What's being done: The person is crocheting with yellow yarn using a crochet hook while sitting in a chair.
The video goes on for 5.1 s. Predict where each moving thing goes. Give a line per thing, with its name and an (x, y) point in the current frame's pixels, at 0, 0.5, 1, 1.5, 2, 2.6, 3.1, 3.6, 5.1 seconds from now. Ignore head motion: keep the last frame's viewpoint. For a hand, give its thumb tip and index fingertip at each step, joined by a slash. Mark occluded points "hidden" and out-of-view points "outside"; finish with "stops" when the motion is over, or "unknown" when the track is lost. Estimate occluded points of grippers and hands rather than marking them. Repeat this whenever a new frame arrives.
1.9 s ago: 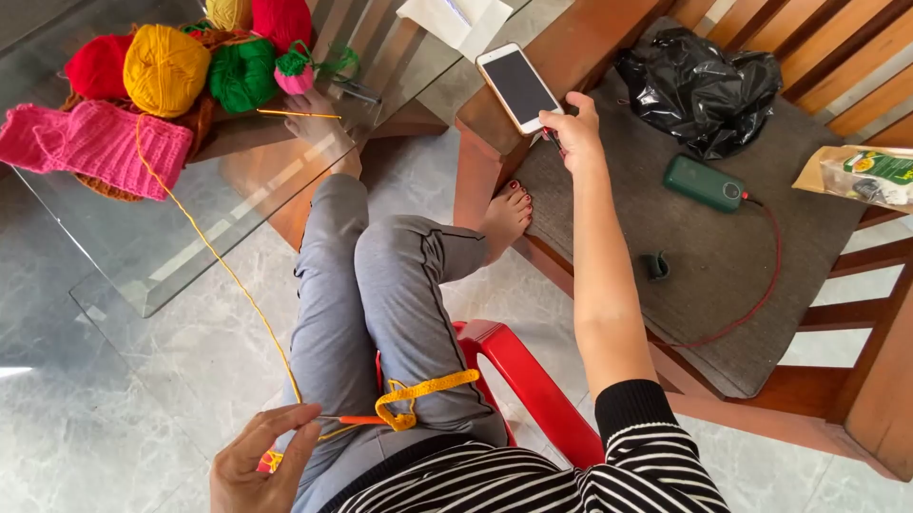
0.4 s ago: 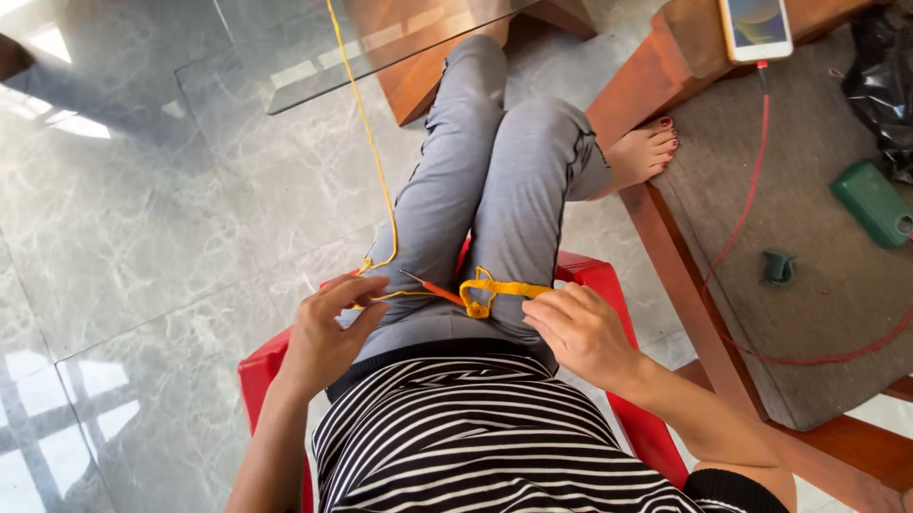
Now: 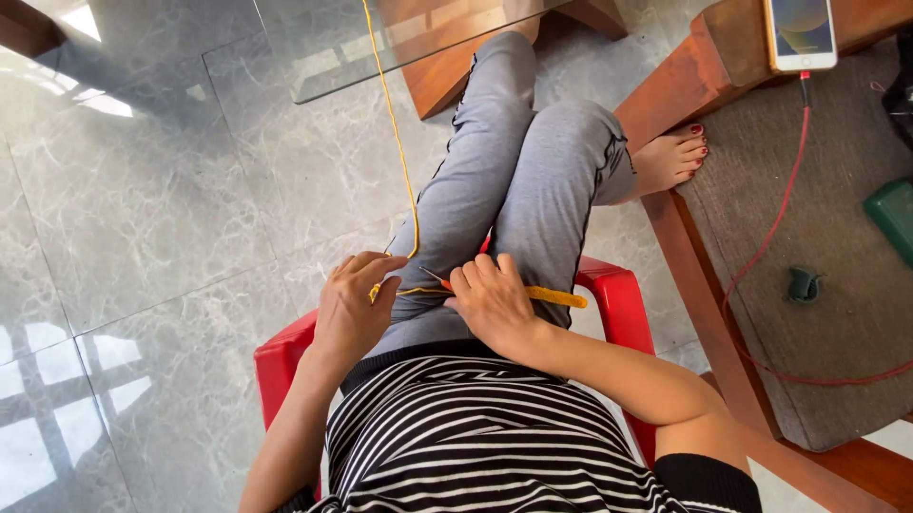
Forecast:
orange-handled crochet hook: (445, 284) (528, 185) (592, 195) (596, 212) (626, 237) (643, 286) (621, 282) (619, 250) (596, 307)
yellow crochet piece with trailing yarn: (535, 295) (521, 258) (558, 234) (534, 233) (574, 283) (590, 334) (564, 337) (555, 260) (522, 284)
left hand: (394, 278)/(407, 263) (456, 309)/(460, 295) (559, 257)/(548, 246) (527, 280)/(506, 245) (480, 326)/(478, 338) (439, 337)/(427, 353) (455, 370)/(541, 289) (554, 291)/(504, 149) (518, 311)/(476, 184)
right hand: (446, 299)/(459, 281) (519, 178)/(507, 189) (580, 194)/(561, 188) (572, 221)/(570, 212) (607, 255)/(598, 243) (619, 315)/(609, 301) (590, 317)/(582, 302) (584, 265)/(585, 247) (568, 313)/(563, 304)

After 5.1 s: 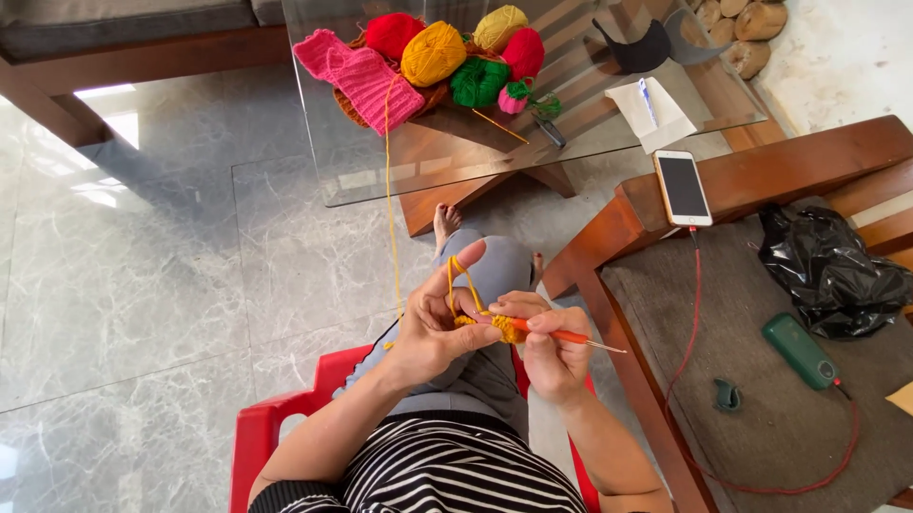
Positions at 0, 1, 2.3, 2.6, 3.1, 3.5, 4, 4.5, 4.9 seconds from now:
orange-handled crochet hook: (556, 333) (530, 337) (512, 281) (557, 281) (558, 257) (584, 266) (549, 287) (544, 286) (527, 305)
yellow crochet piece with trailing yarn: (502, 328) (470, 316) (470, 306) (497, 293) (520, 242) (546, 257) (493, 287) (490, 297) (479, 296)
left hand: (501, 338)/(476, 245) (488, 325)/(452, 242) (356, 284)/(385, 299) (483, 294)/(427, 173) (527, 269)/(451, 196) (512, 287)/(479, 213) (505, 275)/(412, 179) (493, 292)/(420, 190) (476, 280)/(425, 204)
right hand: (537, 335)/(534, 329) (506, 335)/(503, 328) (503, 287)/(505, 282) (539, 284)/(542, 280) (537, 253)/(544, 245) (566, 260)/(575, 256) (527, 284)/(527, 280) (520, 291)/(520, 292) (503, 299)/(495, 297)

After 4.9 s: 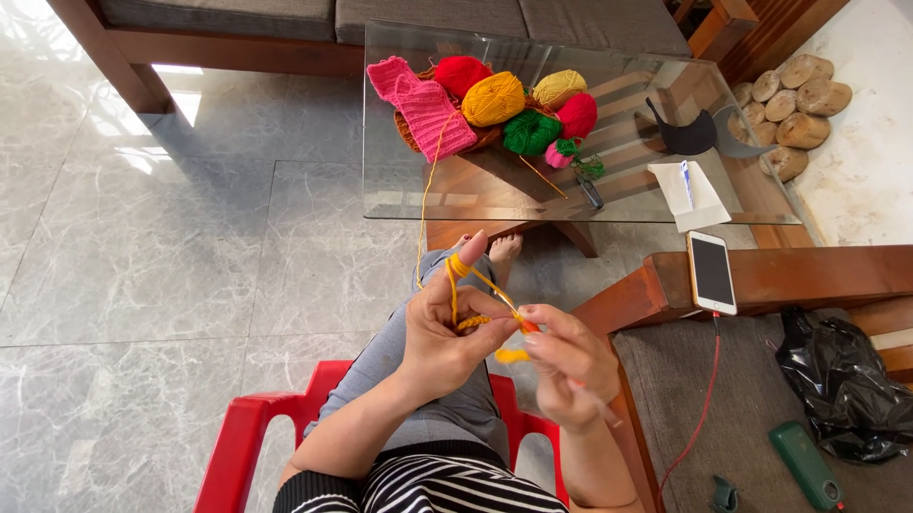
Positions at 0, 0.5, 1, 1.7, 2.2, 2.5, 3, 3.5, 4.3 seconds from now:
orange-handled crochet hook: (559, 359) (566, 342) (575, 345) (578, 342) (583, 343) (566, 344) (555, 318) (555, 327) (548, 334)
yellow crochet piece with trailing yarn: (514, 339) (514, 345) (497, 333) (494, 349) (503, 332) (505, 327) (510, 327) (511, 327) (500, 329)
left hand: (514, 322)/(479, 238) (517, 327)/(482, 230) (496, 332)/(476, 239) (489, 338)/(488, 266) (500, 333)/(475, 239) (498, 325)/(455, 242) (485, 320)/(457, 243) (488, 308)/(436, 234) (483, 297)/(446, 229)
right hand: (536, 348)/(528, 343) (546, 338)/(542, 335) (555, 349)/(550, 337) (572, 351)/(563, 339) (567, 349)/(564, 339) (542, 347)/(539, 340) (537, 319)/(534, 314) (530, 320)/(531, 313) (519, 321)/(521, 319)

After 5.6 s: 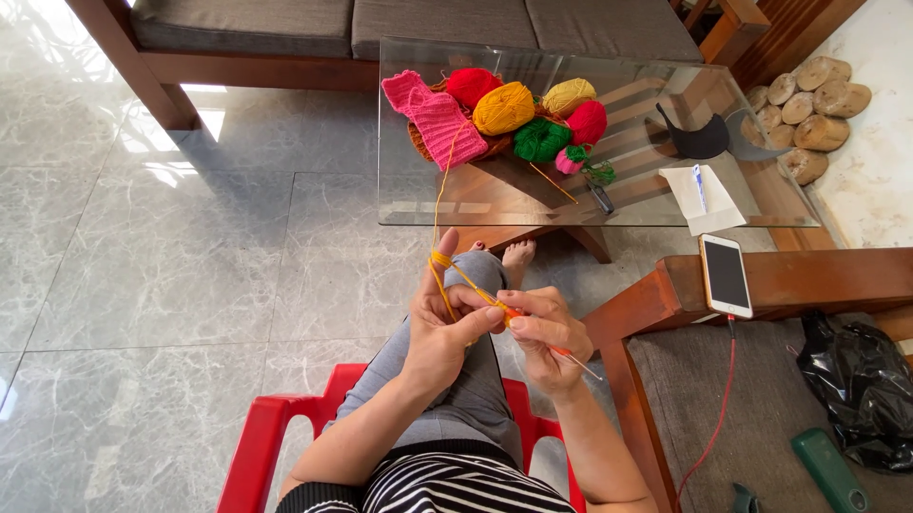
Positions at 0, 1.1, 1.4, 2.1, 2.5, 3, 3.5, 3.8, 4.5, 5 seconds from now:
orange-handled crochet hook: (545, 339) (548, 317) (559, 328) (567, 342) (561, 357) (574, 351) (554, 309) (556, 311) (567, 312) (527, 331)
yellow crochet piece with trailing yarn: (504, 313) (499, 321) (505, 322) (502, 330) (502, 331) (503, 338) (505, 303) (510, 309) (515, 313) (507, 302)
left hand: (501, 312)/(451, 234) (495, 315)/(458, 233) (496, 317)/(459, 234) (490, 322)/(470, 248) (493, 318)/(476, 253) (500, 320)/(496, 272) (511, 312)/(490, 258) (505, 313)/(489, 251) (519, 316)/(487, 244) (513, 310)/(476, 242)
right hand: (516, 331)/(509, 330) (528, 321)/(527, 319) (528, 327)/(524, 326) (538, 341)/(537, 336) (533, 353)/(532, 346) (545, 349)/(541, 341) (533, 310)/(536, 306) (534, 311)/(536, 306) (547, 312)/(547, 311) (507, 329)/(502, 329)

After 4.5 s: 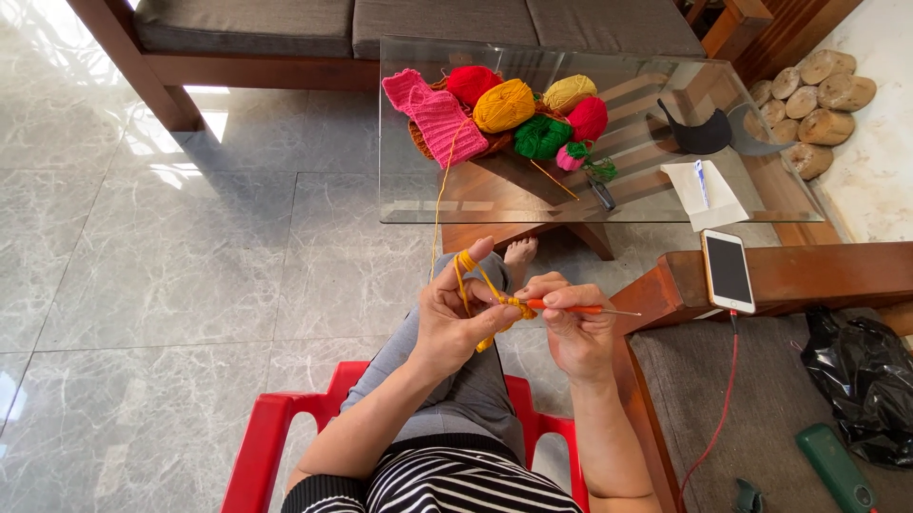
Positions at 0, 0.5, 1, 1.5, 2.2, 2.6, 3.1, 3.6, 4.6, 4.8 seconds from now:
orange-handled crochet hook: (568, 308) (528, 327) (548, 325) (555, 343) (572, 358) (572, 363) (575, 359) (570, 362) (579, 337) (550, 309)
yellow crochet piece with trailing yarn: (516, 309) (508, 299) (501, 327) (501, 319) (495, 338) (500, 329) (491, 344) (478, 356) (508, 360) (495, 308)
left hand: (520, 313)/(487, 240) (514, 306)/(477, 239) (508, 315)/(474, 236) (504, 312)/(477, 245) (500, 323)/(492, 265) (500, 322)/(494, 261) (496, 337)/(508, 281) (486, 336)/(502, 289) (503, 338)/(503, 292) (522, 317)/(502, 264)
right hand: (548, 308)/(548, 307) (508, 325)/(503, 325) (527, 328)/(526, 325) (531, 338)/(529, 335) (544, 352)/(544, 347) (542, 358)/(540, 353) (540, 358)/(537, 354) (535, 360)/(530, 357) (543, 339)/(541, 333) (534, 312)/(532, 303)

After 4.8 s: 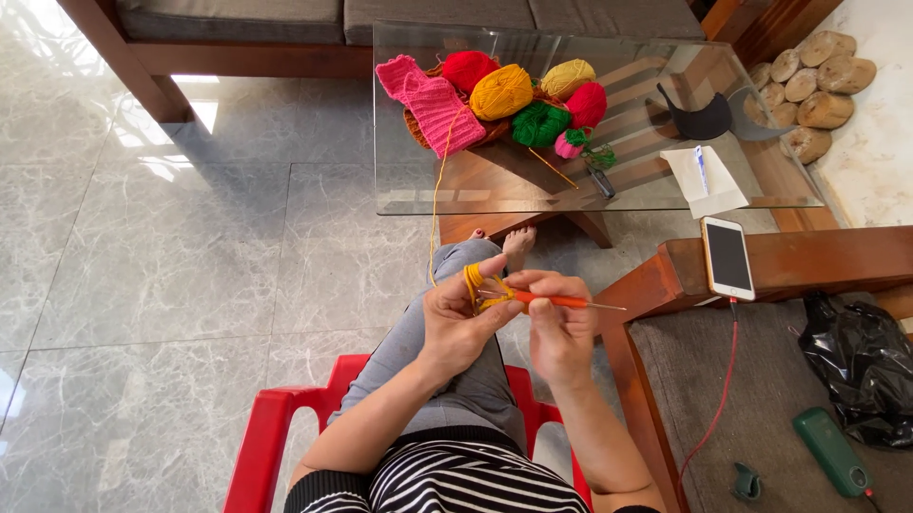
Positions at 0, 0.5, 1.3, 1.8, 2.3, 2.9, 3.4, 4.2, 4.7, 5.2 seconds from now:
orange-handled crochet hook: (553, 299) (579, 298) (598, 305) (583, 305) (539, 335) (572, 294) (564, 298) (553, 324) (560, 308) (553, 294)
yellow crochet piece with trailing yarn: (498, 299) (542, 326) (555, 335) (546, 337) (560, 311) (533, 319) (527, 330) (509, 317) (514, 304) (510, 310)
left hand: (525, 307)/(504, 254) (469, 281)/(454, 281) (490, 289)/(476, 196) (493, 372)/(503, 228) (533, 310)/(489, 221) (511, 329)/(508, 257) (497, 335)/(499, 256) (489, 307)/(492, 263) (491, 299)/(477, 244) (505, 309)/(468, 223)
right hand: (538, 302)/(535, 293) (574, 298)/(567, 295) (586, 308)/(580, 304) (570, 308)/(563, 304) (534, 327)/(518, 325) (564, 297)/(559, 291) (554, 302)/(551, 297) (521, 317)/(523, 313) (536, 299)/(537, 296) (537, 293)/(542, 289)

